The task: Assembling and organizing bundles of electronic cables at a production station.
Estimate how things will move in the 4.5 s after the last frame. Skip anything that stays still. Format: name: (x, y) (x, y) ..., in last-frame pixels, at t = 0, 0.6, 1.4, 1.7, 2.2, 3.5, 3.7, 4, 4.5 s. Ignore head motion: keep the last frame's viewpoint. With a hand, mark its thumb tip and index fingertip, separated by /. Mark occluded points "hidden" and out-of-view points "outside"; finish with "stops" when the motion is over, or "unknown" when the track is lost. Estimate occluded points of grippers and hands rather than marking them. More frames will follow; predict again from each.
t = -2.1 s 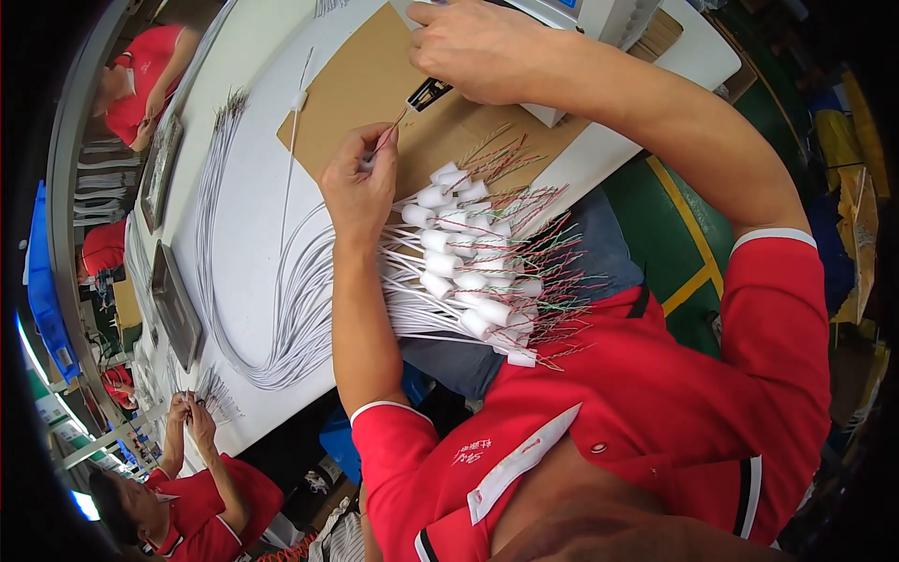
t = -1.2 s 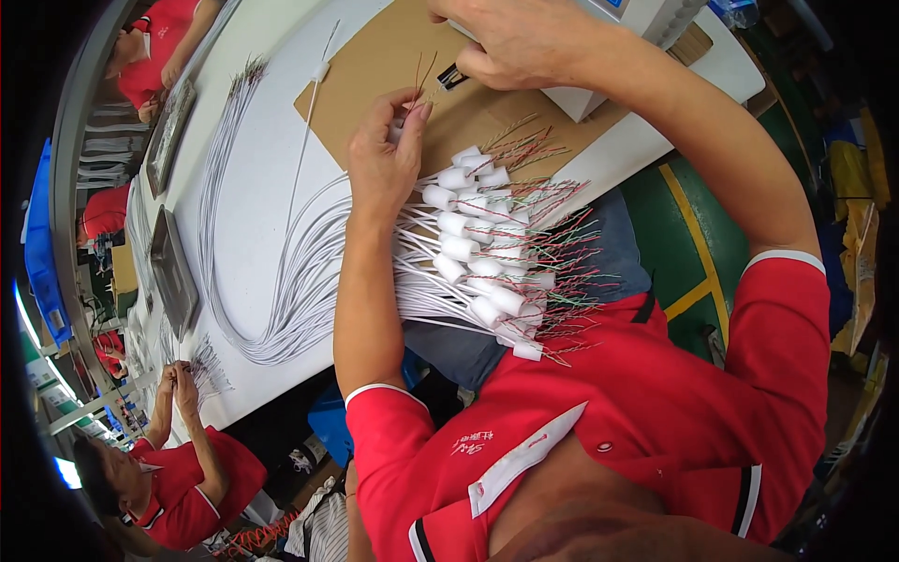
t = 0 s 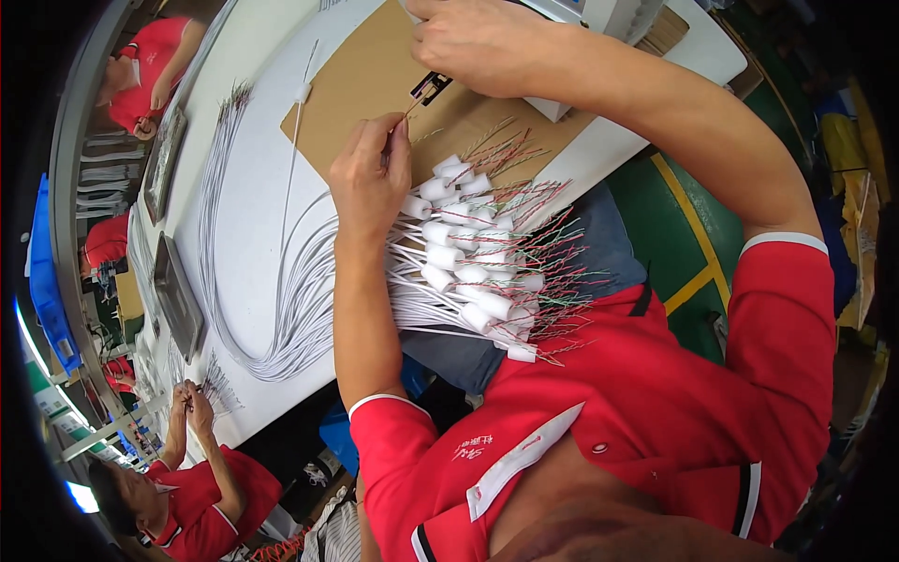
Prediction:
white cable with cylindrical cap and colored wire ends: (385, 157) (387, 154) (391, 150) (390, 148) (380, 147) (417, 205) stops
left hand: (400, 124)/(400, 120) (401, 123)/(402, 116) (403, 123)/(399, 120) (411, 128)/(402, 116) (393, 158)/(384, 142) (340, 156)/(336, 137) (300, 168)/(287, 156) (298, 173)/(291, 160) (303, 159)/(283, 148)
right hand: (452, 57)/(451, 45) (451, 60)/(451, 48) (440, 65)/(424, 32) (447, 70)/(430, 36) (462, 61)/(452, 46) (448, 234)/(437, 228) (482, 280)/(463, 271) (469, 238)/(450, 204) (426, 159)/(424, 137)

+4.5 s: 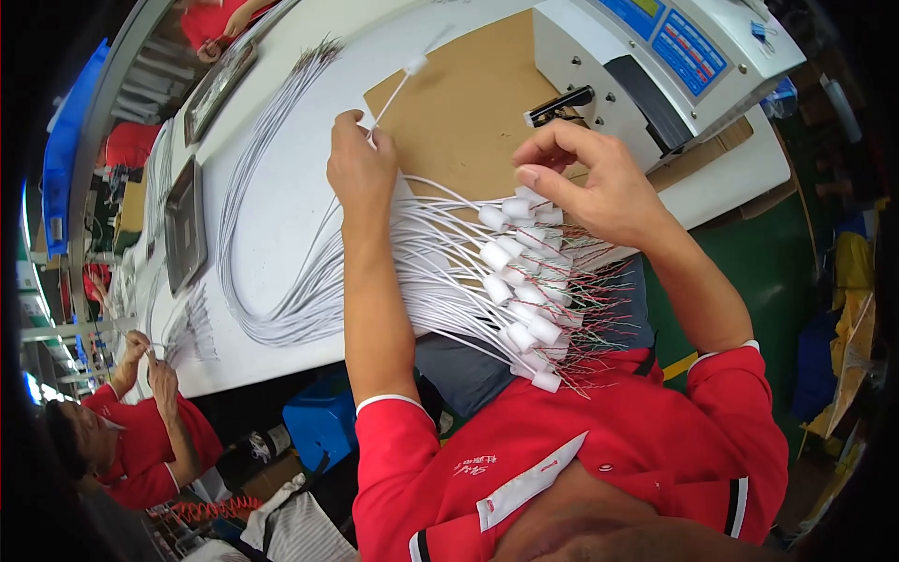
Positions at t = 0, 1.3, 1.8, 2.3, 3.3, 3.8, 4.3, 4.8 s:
white cable with cylindrical cap and colored wire ends: (414, 65) (485, 150) (457, 150) (454, 159) stops
left hand: (379, 136)/(363, 117) (494, 154)/(488, 103) (480, 147)/(482, 136) (483, 150)/(481, 149) (471, 147)/(474, 141) (475, 144)/(478, 139) stops
right hand: (527, 178)/(526, 157) (559, 111)/(563, 74) (549, 144)/(549, 117) (506, 140)/(499, 102) (559, 80)/(547, 52) (564, 100)/(562, 89) (566, 97)/(566, 90) (570, 98)/(571, 89)

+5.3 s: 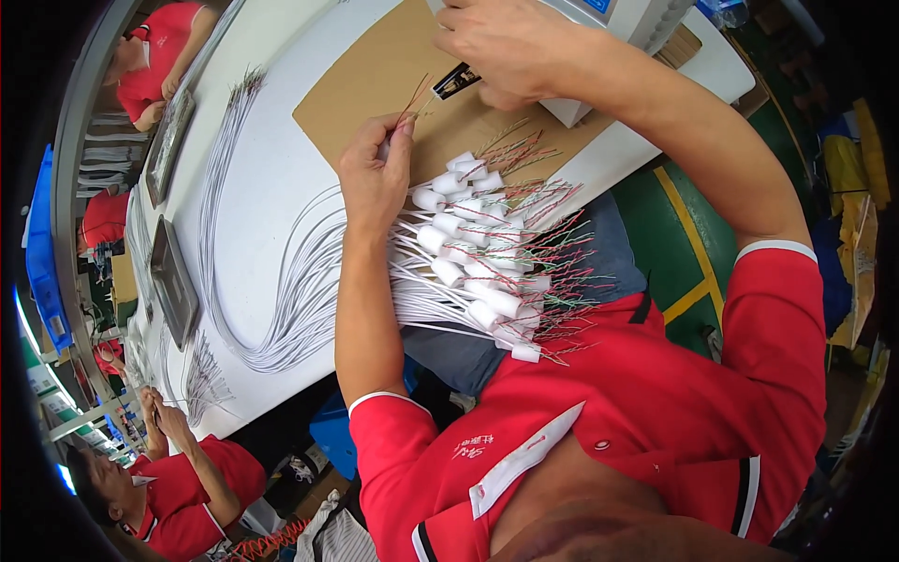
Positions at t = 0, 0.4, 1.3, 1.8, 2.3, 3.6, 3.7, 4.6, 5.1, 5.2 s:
white cable with cylindrical cap and colored wire ends: (384, 149) (384, 149) (387, 148) (389, 146) (398, 142) (387, 153) (396, 148) (396, 146) stops
left hand: (406, 124)/(405, 120) (408, 124)/(406, 121) (408, 121)/(409, 116) (412, 123)/(410, 120) (426, 126)/(414, 107) (404, 124)/(404, 124) (412, 121)/(413, 118) stops
right hand: (491, 66)/(482, 42) (482, 54)/(474, 44) (462, 51)/(449, 18) (461, 39)/(449, 17) (462, 40)/(450, 19) (478, 57)/(476, 47) (474, 58)/(476, 50) (482, 67)/(480, 45) (458, 67)/(451, 28) (460, 67)/(451, 29)

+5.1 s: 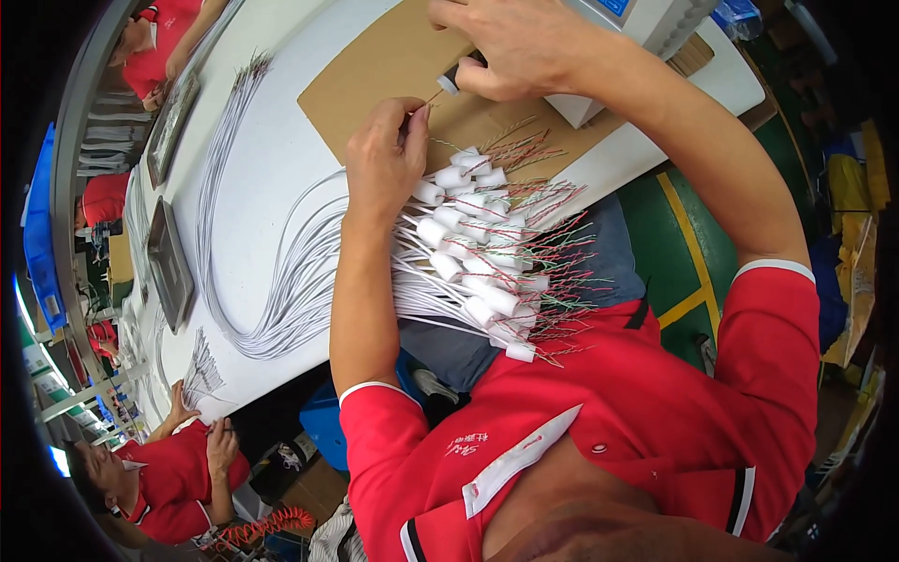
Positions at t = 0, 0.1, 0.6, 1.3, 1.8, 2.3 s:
white cable with cylindrical cap and colored wire ends: (405, 132) (407, 131) (400, 138) (371, 148) (413, 154) (442, 199)
left hand: (424, 111)/(420, 109) (426, 110)/(421, 107) (424, 130)/(415, 119) (391, 164)/(392, 134) (436, 170)/(431, 138) (404, 145)/(403, 130)
right hand: (471, 60)/(466, 20) (473, 60)/(466, 21) (477, 70)/(470, 28) (497, 66)/(489, 47) (452, 149)/(435, 121) (517, 152)/(511, 130)

